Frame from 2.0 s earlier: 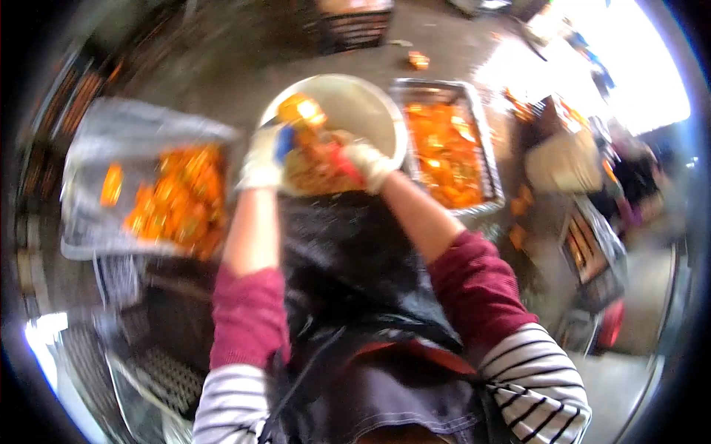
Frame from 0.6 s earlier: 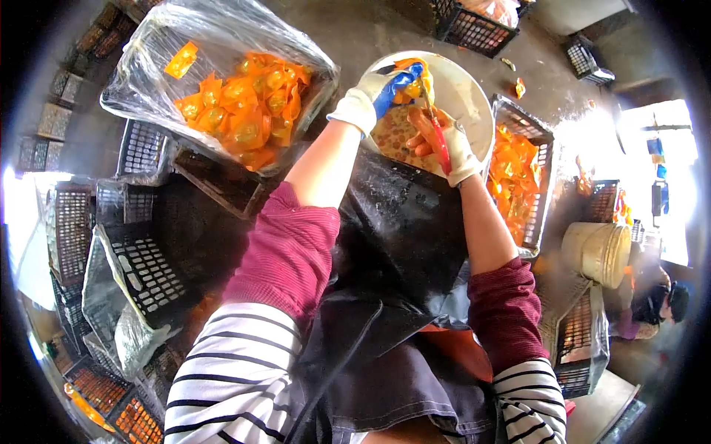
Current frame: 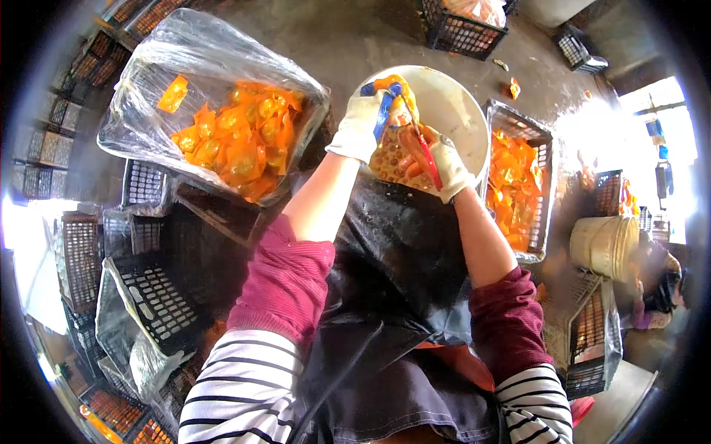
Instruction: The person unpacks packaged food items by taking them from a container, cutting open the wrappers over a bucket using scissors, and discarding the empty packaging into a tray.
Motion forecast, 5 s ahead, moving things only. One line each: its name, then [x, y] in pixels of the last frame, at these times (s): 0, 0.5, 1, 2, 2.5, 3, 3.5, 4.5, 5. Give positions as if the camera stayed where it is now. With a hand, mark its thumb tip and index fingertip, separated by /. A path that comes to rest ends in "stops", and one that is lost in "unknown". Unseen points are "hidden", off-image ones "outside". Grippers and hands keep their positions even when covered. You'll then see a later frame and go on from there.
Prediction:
red-handled scissors: [423, 144] [427, 143] [477, 139] [455, 149] [413, 147] [424, 144] [421, 150] [427, 144] [453, 156]
orange food packet: [394, 95] [401, 89] [519, 103] hidden hidden hidden hidden hidden hidden
orange food packet: hidden hidden hidden [314, 78] [387, 89] [399, 83] [410, 105] [420, 89] [440, 91]
left hand: [404, 86]/[393, 97] [393, 106]/[386, 84] [243, 121]/[242, 124] [306, 68]/[316, 74] [364, 73]/[374, 78] [376, 106]/[371, 100] [386, 115]/[380, 112] [407, 102]/[405, 98] [268, 110]/[272, 102]
right hand: [405, 136]/[404, 134] [416, 134]/[412, 129] [501, 118]/[477, 112] [450, 122]/[433, 120] [401, 150]/[398, 139] [412, 141]/[407, 137] [408, 142]/[411, 137] [418, 136]/[418, 126] [435, 130]/[419, 133]

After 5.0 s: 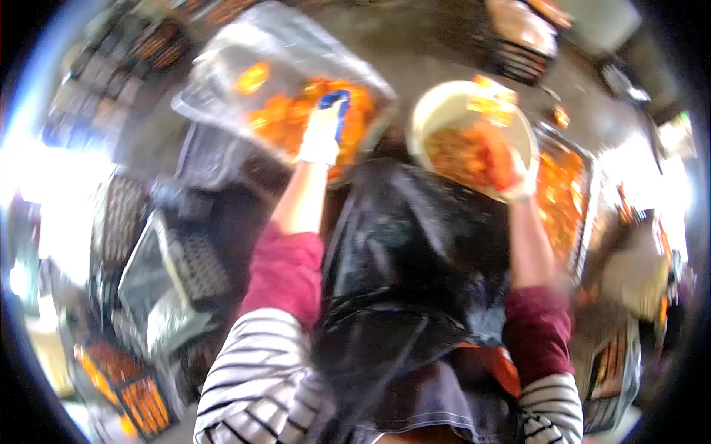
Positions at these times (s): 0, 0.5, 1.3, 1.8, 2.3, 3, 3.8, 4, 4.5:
red-handled scissors: [502, 161] [511, 141] [526, 154] [515, 151] [497, 144] [476, 154] stops
orange food packet: [493, 102] [537, 99] hidden hidden hidden hidden hidden hidden hidden
orange double food packet: hidden hidden [304, 124] [417, 78] [466, 119] [411, 79] [437, 100] [440, 99] [446, 106]
left hand: [345, 101]/[348, 96] [325, 109]/[301, 93] [281, 112]/[294, 110] [401, 72]/[418, 74] [472, 117]/[474, 116] [419, 77]/[430, 74] [435, 85]/[444, 87] [456, 114]/[456, 105] [445, 121]/[448, 120]
right hand: [488, 135]/[474, 138] [526, 127]/[506, 119] [545, 134]/[527, 125] [522, 125]/[504, 122] [490, 131]/[485, 123] [459, 153]/[458, 144] [462, 151]/[461, 143] [466, 147]/[467, 141] [467, 148]/[466, 138]

